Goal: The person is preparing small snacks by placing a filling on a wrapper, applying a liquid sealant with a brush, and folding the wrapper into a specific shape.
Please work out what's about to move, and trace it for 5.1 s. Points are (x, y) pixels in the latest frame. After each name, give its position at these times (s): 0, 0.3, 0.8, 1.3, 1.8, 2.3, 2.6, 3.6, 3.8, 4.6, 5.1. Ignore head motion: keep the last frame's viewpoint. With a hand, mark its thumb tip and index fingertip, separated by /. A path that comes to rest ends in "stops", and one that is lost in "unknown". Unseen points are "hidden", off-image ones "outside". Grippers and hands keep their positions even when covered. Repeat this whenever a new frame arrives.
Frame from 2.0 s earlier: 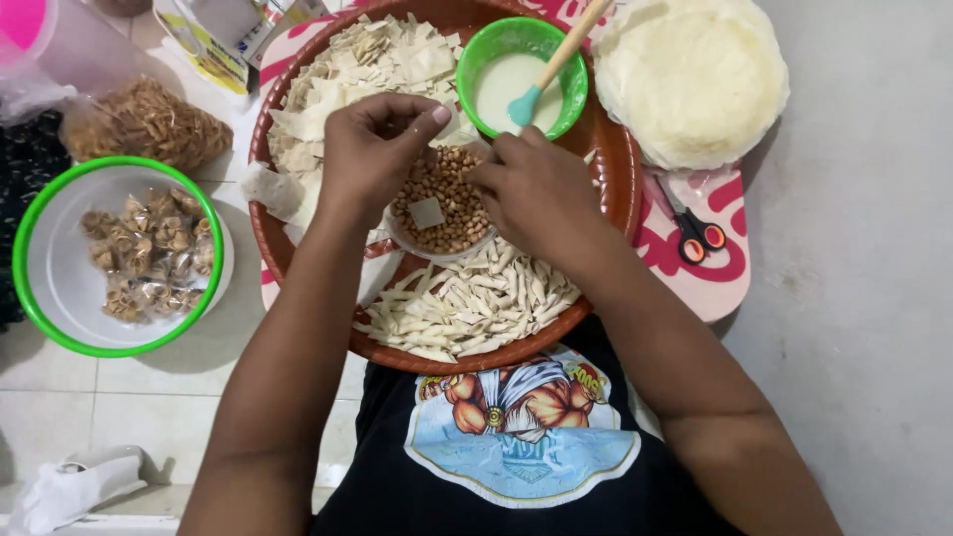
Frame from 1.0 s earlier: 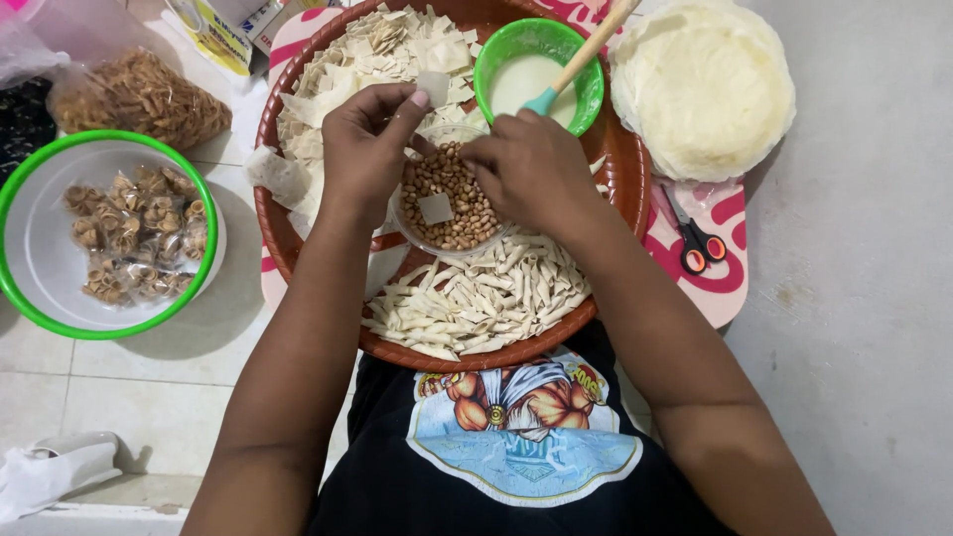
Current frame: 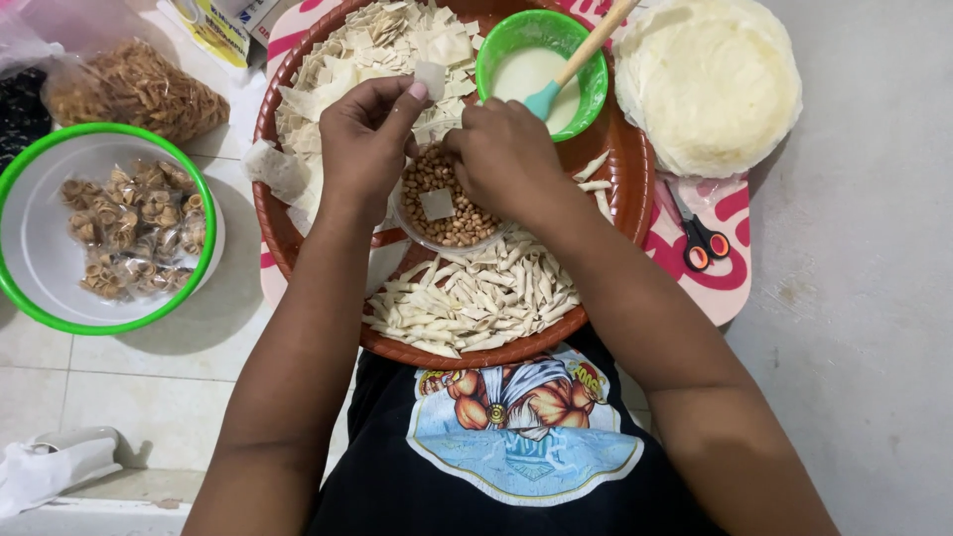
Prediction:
small square pastry wrapper: (429, 79) (430, 79) (430, 81) (434, 83) (437, 85) (465, 91) (465, 88) (458, 97) (460, 100) (467, 104) (489, 28)
teal silicone brush with wooden handle: (578, 60) (578, 60) (578, 60) (578, 60) (578, 60) (578, 60) (578, 60) (578, 60) (578, 60) (561, 45) (598, 34)
left hand: (423, 90)/(421, 87) (423, 90)/(421, 85) (423, 90)/(421, 86) (428, 92)/(426, 90) (431, 96)/(429, 92) (459, 110)/(462, 99) (457, 109)/(460, 100) (448, 104)/(449, 107) (453, 107)/(450, 112) (460, 113)/(457, 115) (487, 39)/(475, 49)
right hand: (454, 156)/(453, 153) (447, 161)/(441, 147) (471, 165)/(468, 162) (454, 181)/(454, 162) (458, 143)/(459, 137) (475, 99)/(476, 93) (472, 103)/(476, 97) (598, 51)/(616, 70) (638, 15)/outside (556, 9)/(574, 13) (591, 2)/outside

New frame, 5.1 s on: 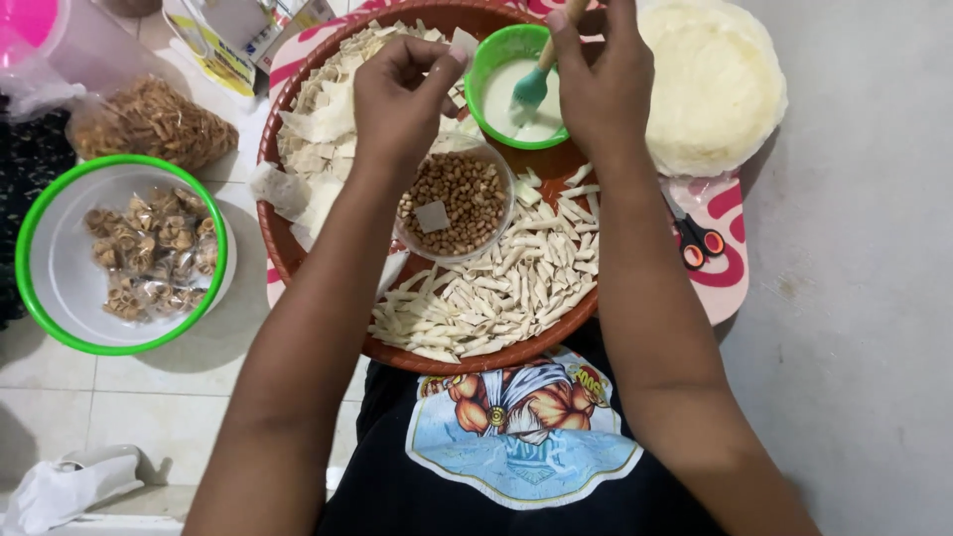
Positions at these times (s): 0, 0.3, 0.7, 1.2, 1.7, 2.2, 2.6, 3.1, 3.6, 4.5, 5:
small square pastry wrapper: (463, 46) (486, 57) (505, 70) (513, 87) (490, 61) (487, 61) (487, 53) (504, 56) (501, 59) (506, 57) (511, 60)
teal silicone brush with wooden handle: (554, 45) (598, 42) (629, 39) (632, 33) (617, 39) (593, 64) (588, 50) stops
left hand: (462, 56)/(451, 66) (482, 65)/(476, 77) (500, 76)/(493, 83) (512, 94)/(506, 96) (481, 68)/(473, 74) (475, 68)/(473, 73) (476, 63)/(478, 63) (492, 75)/(492, 67) (494, 72)/(491, 72) (503, 75)/(499, 70) (507, 75)/(497, 80)
right hand: (557, 15)/outside (597, 16)/(615, 1) (616, 23)/outside (597, 30)/(617, 20) (604, 11)/outside (584, 40)/(622, 25) (559, 39)/(560, 24) (507, 68)/(510, 65) (507, 73)/(510, 68) (513, 70)/(513, 66) (519, 71)/(512, 73)

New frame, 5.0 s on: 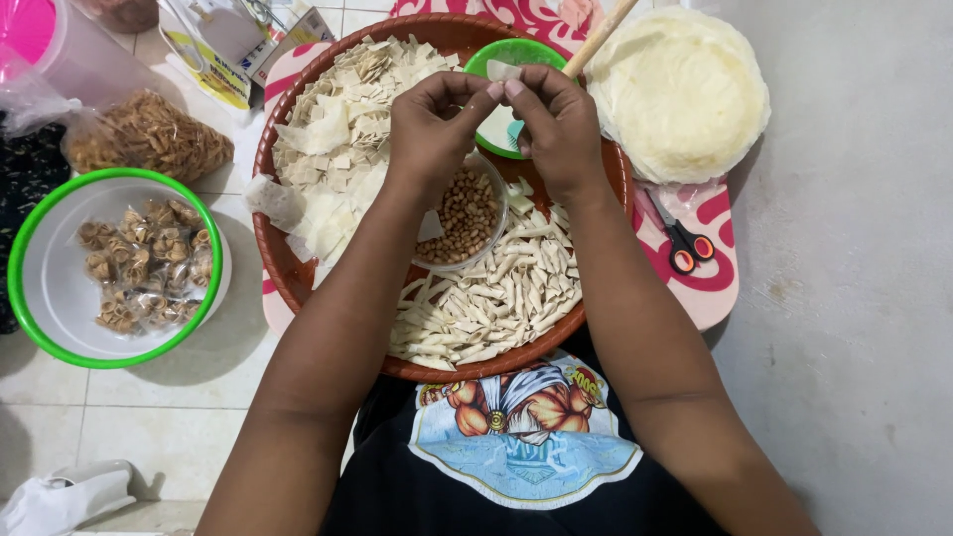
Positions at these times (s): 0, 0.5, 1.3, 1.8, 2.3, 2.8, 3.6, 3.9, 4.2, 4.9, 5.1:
left hand: (499, 88)/(490, 93) (499, 93)/(498, 83) (483, 89)/(481, 87) (483, 88)/(484, 90) (490, 86)/(488, 90) (493, 88)/(489, 85) (496, 94)/(486, 92) (490, 95)/(489, 92) (484, 93)/(483, 94) stops
right hand: (511, 85)/(504, 87) (510, 85)/(507, 85) (501, 92)/(494, 89) (506, 92)/(494, 82) (501, 90)/(492, 87) (509, 87)/(496, 83) (508, 93)/(494, 87) (511, 90)/(498, 86) (519, 86)/(524, 51) (488, 94)/(490, 84) (489, 88)/(496, 81)

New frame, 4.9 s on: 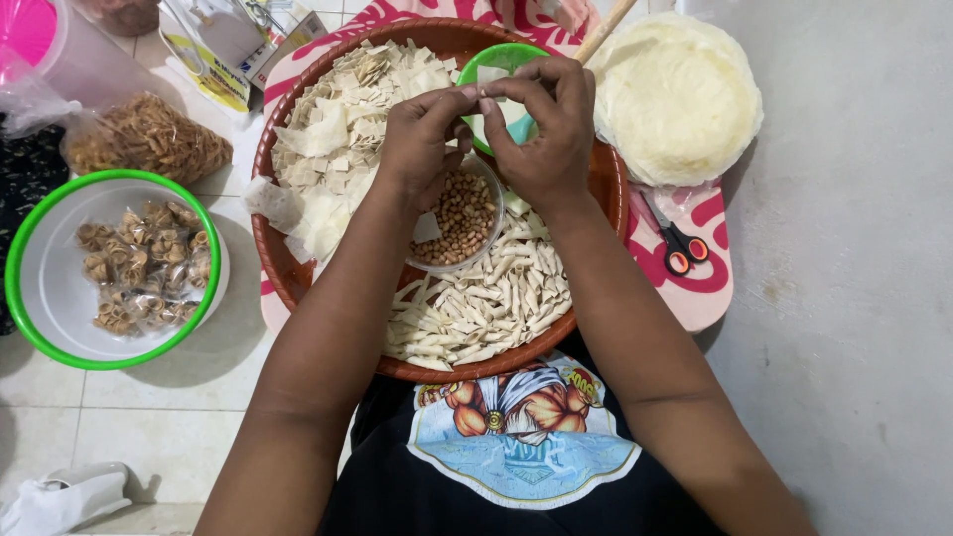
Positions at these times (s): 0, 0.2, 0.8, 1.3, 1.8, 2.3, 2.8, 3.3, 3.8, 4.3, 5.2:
small square pastry wrapper: (493, 77) (494, 76) (488, 75) (491, 83) (481, 80) (485, 83) (483, 89) stops
left hand: (476, 93)/(486, 95) (477, 93)/(487, 91) (482, 92)/(488, 95) (479, 101)/(486, 92) (486, 100)/(482, 95) (485, 97)/(485, 91) (478, 96)/(479, 97) (485, 98)/(483, 98) stops
right hand: (487, 96)/(489, 87) (488, 91)/(495, 84) (491, 95)/(498, 84) (499, 92)/(502, 87) (501, 94)/(490, 77) (508, 97)/(494, 80) (491, 101)/(488, 93) (495, 98)/(490, 93) (503, 103)/(494, 100) (509, 111)/(494, 101) (499, 105)/(492, 102)

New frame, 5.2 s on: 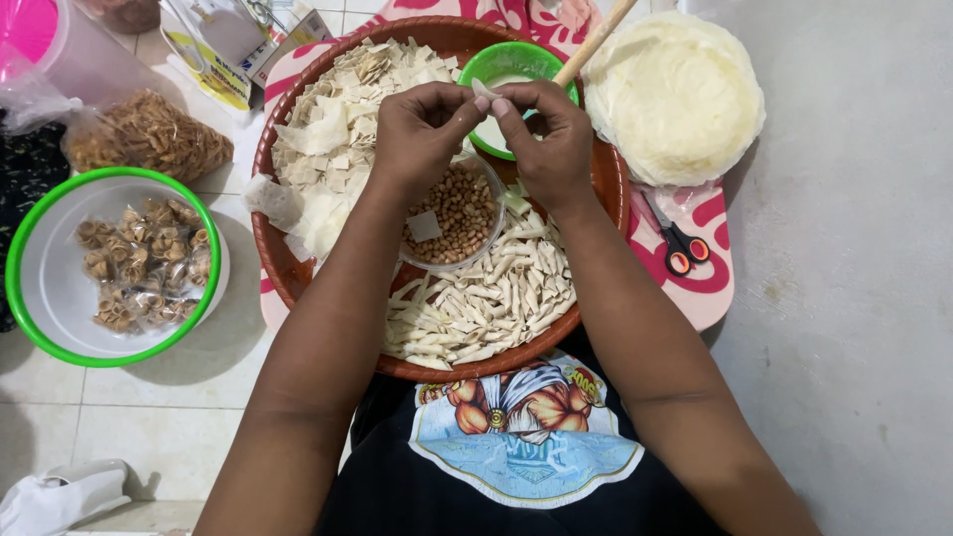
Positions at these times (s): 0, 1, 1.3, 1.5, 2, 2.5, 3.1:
small square pastry wrapper: (484, 92) (487, 107) (486, 113) (485, 111) (480, 91) (487, 94) (471, 87)
left hand: (486, 102)/(484, 100) (497, 118)/(467, 121) (502, 124)/(459, 126) (502, 122)/(455, 128) (488, 104)/(481, 95) (488, 107)/(490, 102) (473, 96)/(470, 98)
right hand: (499, 102)/(492, 99) (512, 110)/(482, 113) (512, 111)/(478, 122) (514, 110)/(477, 120) (502, 100)/(490, 93) (504, 99)/(500, 95) (483, 111)/(489, 113)

